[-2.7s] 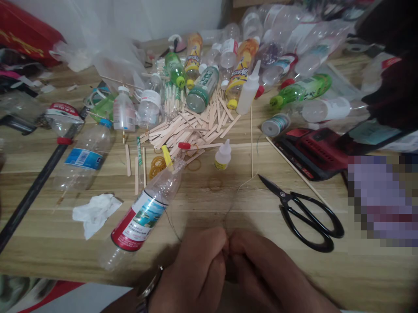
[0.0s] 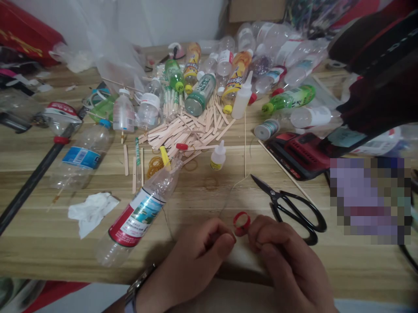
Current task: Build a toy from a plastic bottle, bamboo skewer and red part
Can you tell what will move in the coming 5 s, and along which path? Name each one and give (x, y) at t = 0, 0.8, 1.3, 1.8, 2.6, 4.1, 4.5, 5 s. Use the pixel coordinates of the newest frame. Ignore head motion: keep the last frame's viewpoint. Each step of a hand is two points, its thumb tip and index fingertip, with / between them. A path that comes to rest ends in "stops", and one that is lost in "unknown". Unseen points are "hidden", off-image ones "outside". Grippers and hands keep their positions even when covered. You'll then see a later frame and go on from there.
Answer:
red plastic ring: (242, 221) (241, 253) (239, 259) (234, 260) (236, 236) (235, 243) (235, 240) (241, 243)
left hand: (234, 233)/(232, 248) (237, 247)/(234, 263) (228, 266)/(238, 275) (222, 265)/(228, 272) (242, 249)/(229, 259) (227, 245)/(227, 258) (220, 239)/(227, 251) (222, 237)/(226, 250)
right hand: (264, 240)/(259, 258) (256, 260)/(263, 284) (257, 263)/(263, 290) (258, 258)/(263, 284) (266, 260)/(268, 279) (241, 231)/(236, 232) (236, 238)/(223, 237) (238, 238)/(232, 248)

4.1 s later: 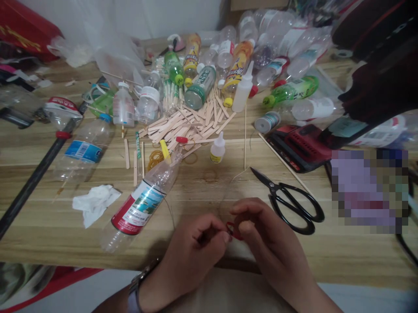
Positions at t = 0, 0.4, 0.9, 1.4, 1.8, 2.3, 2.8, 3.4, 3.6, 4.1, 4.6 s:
red plastic ring: (233, 230) (233, 228) (238, 231) (244, 234) (234, 223) (233, 227) (235, 226) (241, 244) (240, 247) (231, 240) (229, 231)
left hand: (226, 233)/(225, 245) (219, 228)/(225, 238) (220, 225)/(224, 238) (227, 234)/(232, 246) (221, 226)/(227, 238) (221, 234)/(227, 248) (235, 239)/(228, 242) (245, 257)/(243, 261) (239, 259)/(238, 262) (221, 253)/(231, 259) (220, 244)/(230, 253)
right hand: (239, 219)/(234, 220) (234, 226)/(222, 225) (236, 226)/(229, 235) (230, 228)/(226, 234) (266, 243)/(262, 248) (256, 240)/(257, 270) (259, 236)/(259, 261) (264, 230)/(265, 240) (260, 236)/(262, 247) (250, 272)/(252, 299) unknown

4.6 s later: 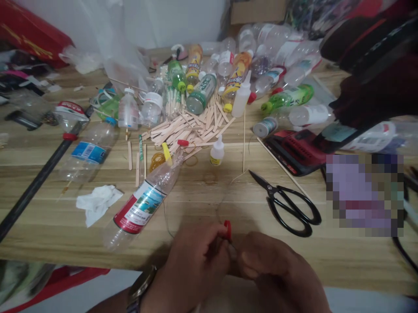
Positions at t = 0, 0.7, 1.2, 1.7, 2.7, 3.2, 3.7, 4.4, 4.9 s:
red plastic ring: (227, 230) (220, 220) (220, 218) (229, 223) (224, 223) (221, 213) (223, 225) (227, 232) (228, 235)
thin beige string: (217, 211) (216, 202) (217, 201) (217, 205) (219, 205) (229, 226) (217, 206) stops
left hand: (218, 243)/(228, 252) (211, 231)/(221, 233) (213, 228)/(223, 228) (221, 243)/(229, 236) (219, 235)/(228, 237) (213, 222)/(222, 222) (216, 231)/(224, 234) (216, 235)/(221, 238) (214, 240)/(224, 238)

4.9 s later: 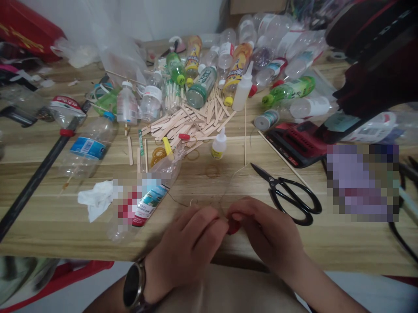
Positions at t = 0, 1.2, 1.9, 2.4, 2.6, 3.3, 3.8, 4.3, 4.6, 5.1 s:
red plastic ring: (233, 225) (230, 231) (225, 225) (228, 232) (228, 230) (229, 228) (236, 225) (236, 219) (225, 222) (224, 229)
left hand: (220, 230)/(229, 228) (231, 242)/(222, 244) (227, 233)/(221, 238) (216, 227)/(215, 233) (215, 235)/(212, 243) (221, 234)/(219, 246) (224, 232)/(219, 241) (223, 223)/(222, 232) (216, 225)/(212, 235) (211, 215)/(209, 235)
right hand: (240, 209)/(229, 221) (237, 221)/(225, 234) (230, 216)/(216, 223) (236, 220)/(233, 232) (246, 223)/(245, 241) (263, 233)/(266, 257) (271, 242)/(271, 270) (263, 239)/(263, 266) (251, 249)/(253, 272) (245, 257)/(246, 280)

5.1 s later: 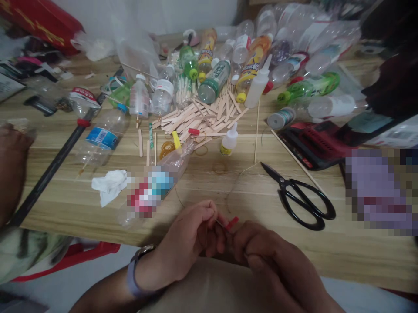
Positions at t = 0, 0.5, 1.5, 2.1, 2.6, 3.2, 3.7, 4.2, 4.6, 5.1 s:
red plastic ring: (231, 224) (233, 220) (231, 234) (231, 238) (233, 248) (234, 260) (236, 254) (239, 255) (235, 238) (234, 239)
thin beige string: (227, 203) (226, 201) (218, 206) (221, 209) (221, 211) (223, 227) (224, 224) (226, 230) (228, 231) (230, 219)
left hand: (218, 210)/(215, 229) (241, 225)/(213, 227) (229, 244)/(226, 204) (225, 246)/(230, 198) (233, 261)/(233, 205) (236, 271)/(237, 212) (237, 265)/(237, 211) (240, 269)/(238, 215) (242, 241)/(231, 202) (228, 226)/(233, 200)
right hand: (251, 254)/(251, 275) (247, 257)/(245, 278) (226, 216)/(231, 218) (236, 217)/(224, 215) (234, 225)/(217, 244) (229, 248)/(219, 256) (228, 239)/(229, 256) (234, 242)/(223, 255) (236, 231)/(233, 247) (243, 223)/(237, 237)

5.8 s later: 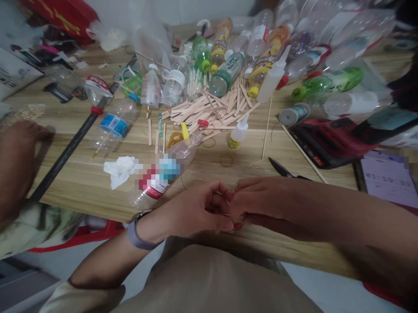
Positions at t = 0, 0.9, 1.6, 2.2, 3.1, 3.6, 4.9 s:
red plastic ring: (237, 225) (234, 199) (235, 202) (238, 227) (240, 236) (238, 233) (241, 232)
thin beige string: (229, 213) (233, 208) (239, 216) (236, 202) (237, 210) (231, 206) (185, 186)
left hand: (241, 231)/(233, 206) (241, 205)/(232, 183) (239, 215)/(238, 194) (242, 231)/(234, 205) (243, 241)/(233, 212) (243, 236)/(233, 207) (248, 237)/(235, 222)
right hand: (242, 214)/(238, 233) (244, 223)/(229, 218) (250, 214)/(247, 228) (235, 216)/(243, 202) (242, 228)/(249, 209) (233, 219)/(245, 208) (235, 218)/(244, 230)

